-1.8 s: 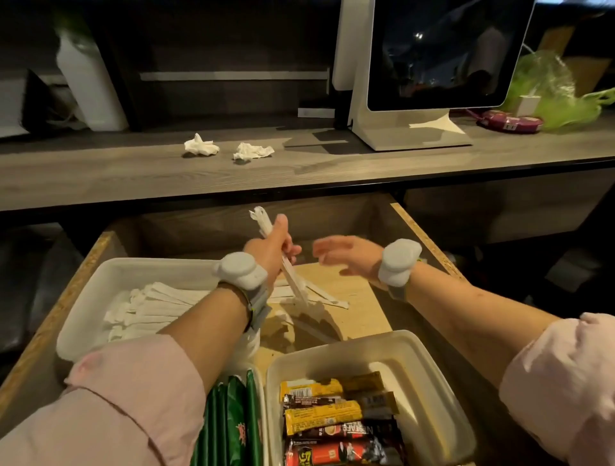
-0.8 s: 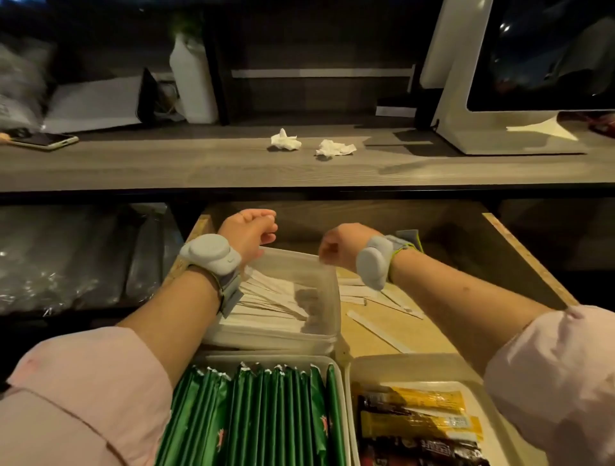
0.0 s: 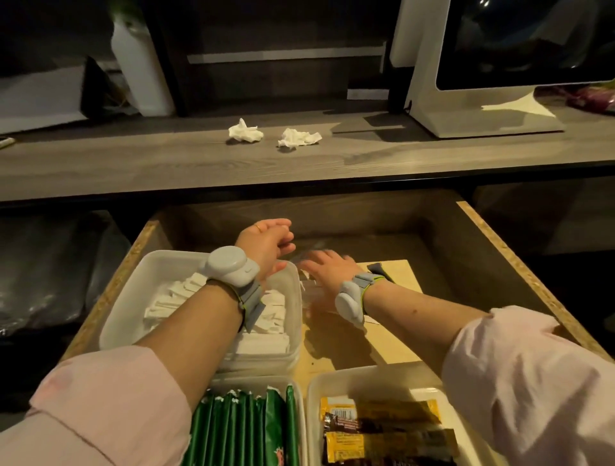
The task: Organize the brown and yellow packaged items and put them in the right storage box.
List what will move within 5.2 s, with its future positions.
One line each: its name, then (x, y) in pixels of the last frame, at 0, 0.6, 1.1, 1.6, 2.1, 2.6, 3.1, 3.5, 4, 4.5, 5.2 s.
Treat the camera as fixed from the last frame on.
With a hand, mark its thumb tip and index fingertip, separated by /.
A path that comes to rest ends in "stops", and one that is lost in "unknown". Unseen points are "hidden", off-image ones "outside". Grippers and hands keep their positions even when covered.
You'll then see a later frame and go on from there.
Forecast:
bundle of paper-wrapped stirrers: (313, 286) (326, 283) (336, 257) (349, 247) (342, 239) (327, 240) (319, 256) (327, 267) (314, 254) (297, 242) (327, 263)
left hand: (284, 227)/(293, 222) (278, 224)/(287, 219) (305, 237)/(313, 235) (349, 234)/(350, 236) (340, 221)/(354, 231) (331, 210)/(334, 227) (321, 234)/(328, 234) (330, 244)/(332, 246) (327, 230)/(316, 252) (296, 212)/(307, 229) (334, 232)/(334, 240)
right hand: (308, 301)/(298, 267) (317, 286)/(316, 275) (345, 271)/(347, 269) (341, 267)/(336, 275) (336, 293)/(341, 300) (347, 336)/(330, 316) (390, 302)/(390, 291) (393, 310)/(394, 306) (327, 274)/(321, 284) (326, 272)/(317, 263) (357, 279)/(356, 276)

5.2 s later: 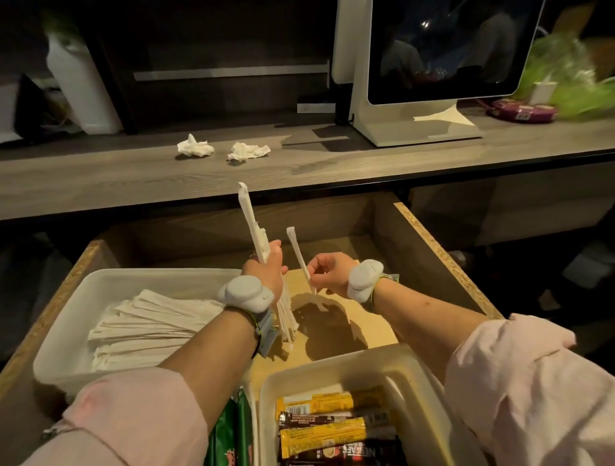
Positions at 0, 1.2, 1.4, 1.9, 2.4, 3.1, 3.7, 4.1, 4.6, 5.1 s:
bundle of paper-wrapped stirrers: (269, 267) (297, 291) (286, 282) (297, 277) (279, 257) (156, 324) hidden hidden hidden hidden
translucent plastic box of stirrers: (144, 327) (144, 327) (144, 327) (144, 327) (144, 327) (144, 327) (168, 327) (169, 327) (241, 246) (325, 305)
left hand: (279, 238)/(282, 246) (313, 275)/(302, 275) (296, 252)/(294, 260) (311, 247)/(304, 252) (244, 206)/(245, 207) (110, 257)/(121, 247) (144, 290)/(151, 276) (167, 297)/(163, 298) (168, 229)/(163, 197) (254, 307)/(252, 287)
right hand: (308, 281)/(307, 278) (282, 224)/(264, 220) (318, 267)/(303, 254) (283, 304)/(284, 288) (270, 276)/(276, 274) (155, 324)/(167, 307) (254, 289)/(253, 296) (250, 283)/(254, 293) (314, 215)/(321, 219) (371, 269)/(372, 262)

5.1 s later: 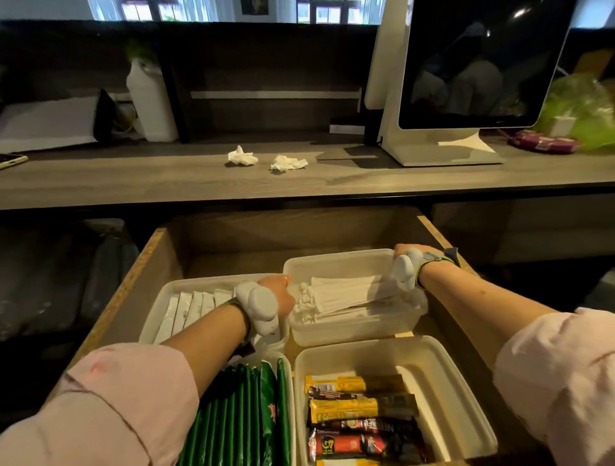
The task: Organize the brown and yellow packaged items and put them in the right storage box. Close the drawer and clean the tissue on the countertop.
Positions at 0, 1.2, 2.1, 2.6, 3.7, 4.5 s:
translucent plastic box of stirrers: (354, 296) (356, 301) (347, 285) (347, 285) hidden hidden
wooden drawer: (298, 338) (298, 338) (298, 338) (301, 271) (288, 219) (270, 194)
left hand: (291, 293)/(288, 277) (290, 295)/(286, 284) (285, 305)/(283, 299) (283, 292)/(288, 298) (245, 211)/(249, 230) (250, 151)/(241, 161)
right hand: (394, 270)/(395, 265) (382, 271)/(386, 280) (325, 300)/(332, 311) (296, 319)/(299, 323) (312, 220)/(306, 237) (275, 149)/(272, 152)

